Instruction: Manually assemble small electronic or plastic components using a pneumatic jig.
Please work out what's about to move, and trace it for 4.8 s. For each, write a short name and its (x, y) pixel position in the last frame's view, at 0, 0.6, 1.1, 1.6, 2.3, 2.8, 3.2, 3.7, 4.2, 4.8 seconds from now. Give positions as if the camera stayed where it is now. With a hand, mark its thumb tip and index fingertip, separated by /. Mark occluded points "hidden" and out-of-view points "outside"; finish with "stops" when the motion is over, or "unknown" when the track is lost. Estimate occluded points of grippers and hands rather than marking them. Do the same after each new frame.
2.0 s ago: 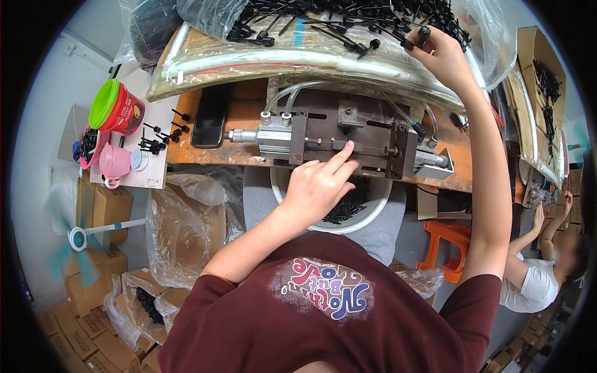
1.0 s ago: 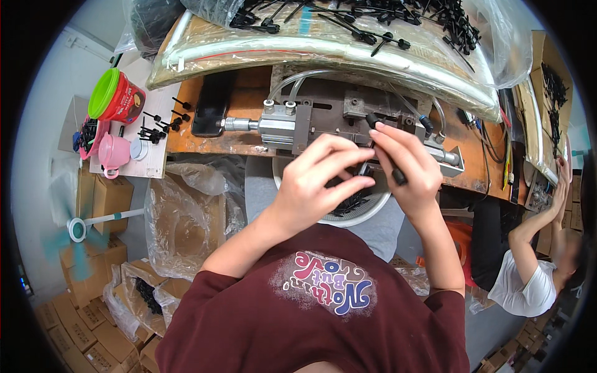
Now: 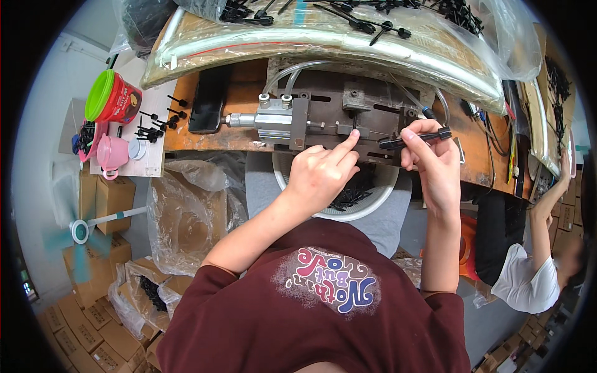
black plastic stem with cap: (403, 142) (363, 141) (354, 133) (355, 128) hidden hidden hidden hidden hidden hidden
black plastic stem with cap: (427, 136) (371, 132) (404, 122) (400, 148) (352, 126) (351, 126) hidden hidden hidden hidden
black plastic stem with cap: (381, 33) (381, 33) (381, 33) (381, 33) (381, 33) (381, 33) (381, 33) (402, 24) (360, 137) (350, 132)
black plastic stem with cap: (396, 31) (396, 31) (396, 31) (396, 31) (396, 31) (396, 31) (396, 31) (406, 39) (383, 158) (403, 166)
left hand: (352, 173)/(352, 159) (358, 193)/(358, 176) (354, 185)/(351, 171) (352, 171)/(352, 159) (367, 344)/(365, 313) outside outside (334, 222)/(347, 217) (355, 181)/(360, 160) (340, 173)/(347, 159)
right hand: (407, 134)/(408, 130) (394, 130)/(390, 118) (421, 114)/(420, 97) (391, 173)/(400, 154) (351, 166)/(353, 160) (348, 168)/(353, 160) (373, 124)/(379, 117) (399, 36)/(397, 34) (364, 151)/(357, 153) (399, 169)/(394, 155)

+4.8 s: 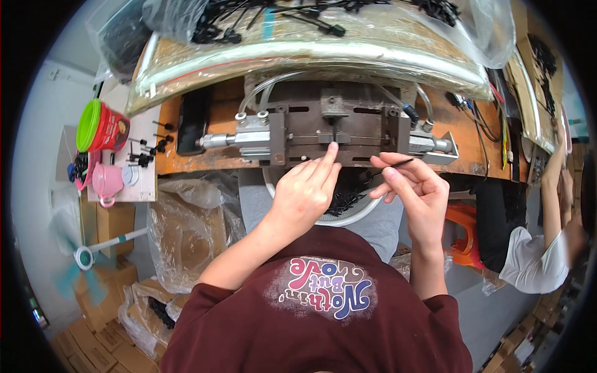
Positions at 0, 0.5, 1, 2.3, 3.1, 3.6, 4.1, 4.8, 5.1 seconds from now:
black plastic stem with cap: (390, 167) (392, 157) hidden (402, 179) (333, 131) (329, 132) hidden hidden hidden
black plastic stem with cap: hidden hidden hidden hidden hidden hidden hidden (356, 99) (383, 116)
left hand: (329, 179)/(334, 165) (314, 157)/(318, 142) (328, 205)/(341, 183) (352, 203)/(371, 198) (335, 176)/(336, 163) (327, 175)/(330, 162) (331, 222)/(333, 209) (335, 158)/(343, 130) (331, 175)/(342, 156)
right hand: (386, 171)/(380, 156) (382, 167)/(382, 166) (418, 177)/(411, 182) (402, 186)/(391, 183) (381, 187)/(376, 180) (314, 38)/(325, 17) (303, 25)/(302, 20) (342, 110)/(342, 108) (377, 125)/(364, 131)

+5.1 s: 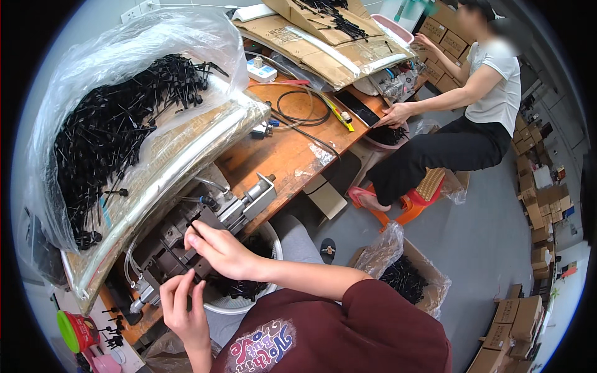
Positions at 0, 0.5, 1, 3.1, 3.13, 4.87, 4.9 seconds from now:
black plastic stem with cap: (191, 226) (189, 244) (204, 257) hidden hidden hidden hidden
black plastic stem with cap: hidden hidden hidden (208, 247) (211, 245) (191, 249) (191, 250)
left hand: (200, 285)/(190, 273) (207, 283)/(200, 274) (206, 280)/(199, 272) (210, 286)/(199, 277) (213, 287)/(203, 279) (219, 279)/(209, 270) (218, 279)/(208, 270)
right hand: (190, 237)/(191, 244) (198, 256)/(195, 261) (220, 244)/(216, 242) (203, 258)/(198, 253) (207, 256)/(201, 250) (150, 168)/(142, 160) (153, 167)/(145, 158)

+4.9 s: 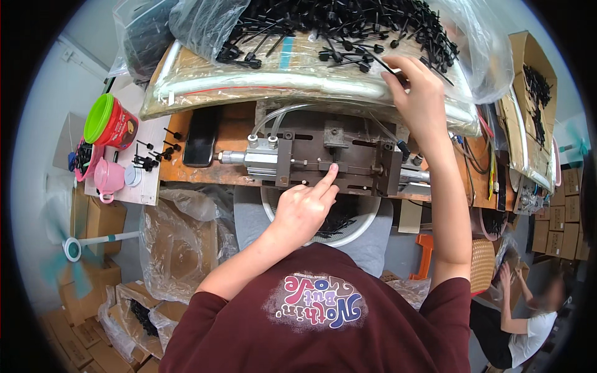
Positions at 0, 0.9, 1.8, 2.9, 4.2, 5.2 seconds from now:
black plastic stem with cap: hidden hidden hidden hidden (330, 163) (342, 209)
bunch of black plastic stems: hidden hidden hidden hidden (334, 50) (404, 62)
left hand: (329, 204)/(333, 190) (319, 201)/(319, 187) (310, 181)/(311, 164) (309, 237)/(331, 214) (330, 210)/(330, 197) (341, 219)/(340, 198)
right hand: (387, 73)/(387, 59) (328, 105)/(334, 103) (322, 164)/(322, 162) (290, 46)/(293, 38) (350, 55)/(345, 32) (410, 46)/(402, 37)

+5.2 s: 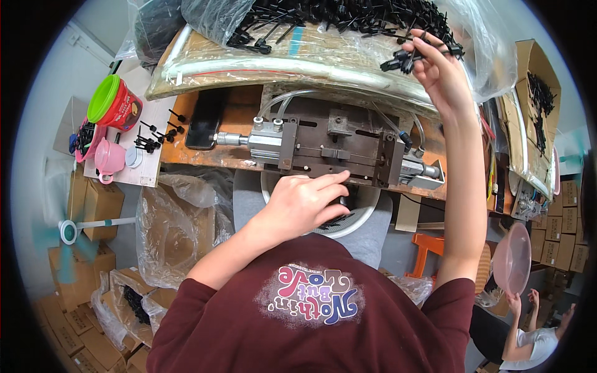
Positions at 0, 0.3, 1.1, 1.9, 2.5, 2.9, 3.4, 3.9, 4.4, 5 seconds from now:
bunch of black plastic stems: (410, 58) (407, 79) (425, 148) (407, 164) (395, 196) (366, 202) (390, 200) (394, 184) (400, 181) (378, 167)
black plastic stem with cap: hidden (377, 83) (336, 152) hidden hidden hidden hidden hidden hidden hidden
black plastic stem with cap: hidden hidden hidden (340, 173) (337, 149) (333, 162) hidden hidden hidden hidden
black plastic stem with cap: hidden hidden hidden hidden hidden (326, 203) (337, 152) (334, 162) hidden hidden
left hand: (341, 207)/(340, 186) (362, 138)/(370, 100) (332, 193)/(333, 181) (334, 212)/(337, 193) (333, 193)/(338, 176) (350, 215)/(350, 191) (331, 193)/(334, 179) (349, 219)/(360, 196) (323, 195)/(326, 182) (320, 188)/(331, 170)
right hand: (417, 43)/(410, 34) (399, 66)/(395, 53) (434, 128)/(426, 109) (410, 149)/(405, 132) (383, 190)/(382, 170) (351, 222)/(341, 191) (387, 192)/(388, 185) (382, 181)/(380, 173) (382, 179)/(378, 169) (366, 170)/(363, 170)

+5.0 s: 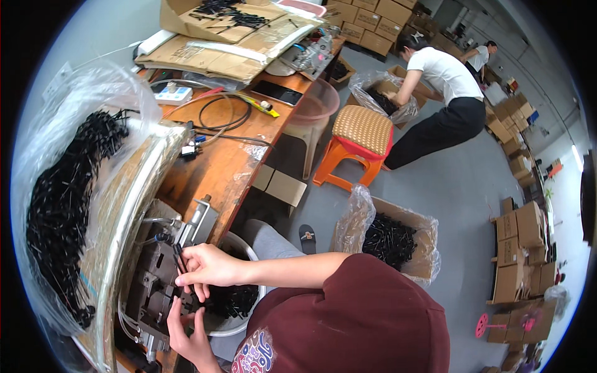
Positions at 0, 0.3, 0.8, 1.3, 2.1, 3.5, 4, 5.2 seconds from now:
clear plastic bag of black parts: (63, 196) (63, 196) (63, 196) (63, 196) (63, 196) (55, 210) (50, 224) (70, 214)
bunch of black plastic stems: (182, 266) (182, 278) (185, 260) (187, 280) (171, 288) hidden hidden hidden
left hand: (197, 311)/(181, 302) (199, 313)/(190, 304) (205, 314)/(193, 311) (202, 303)/(190, 299) (234, 325)/(218, 325) unknown
right hand: (179, 282)/(183, 279) (178, 289)/(186, 289) (178, 272)/(176, 274) (192, 284)/(176, 278) (201, 300)/(194, 298) unknown

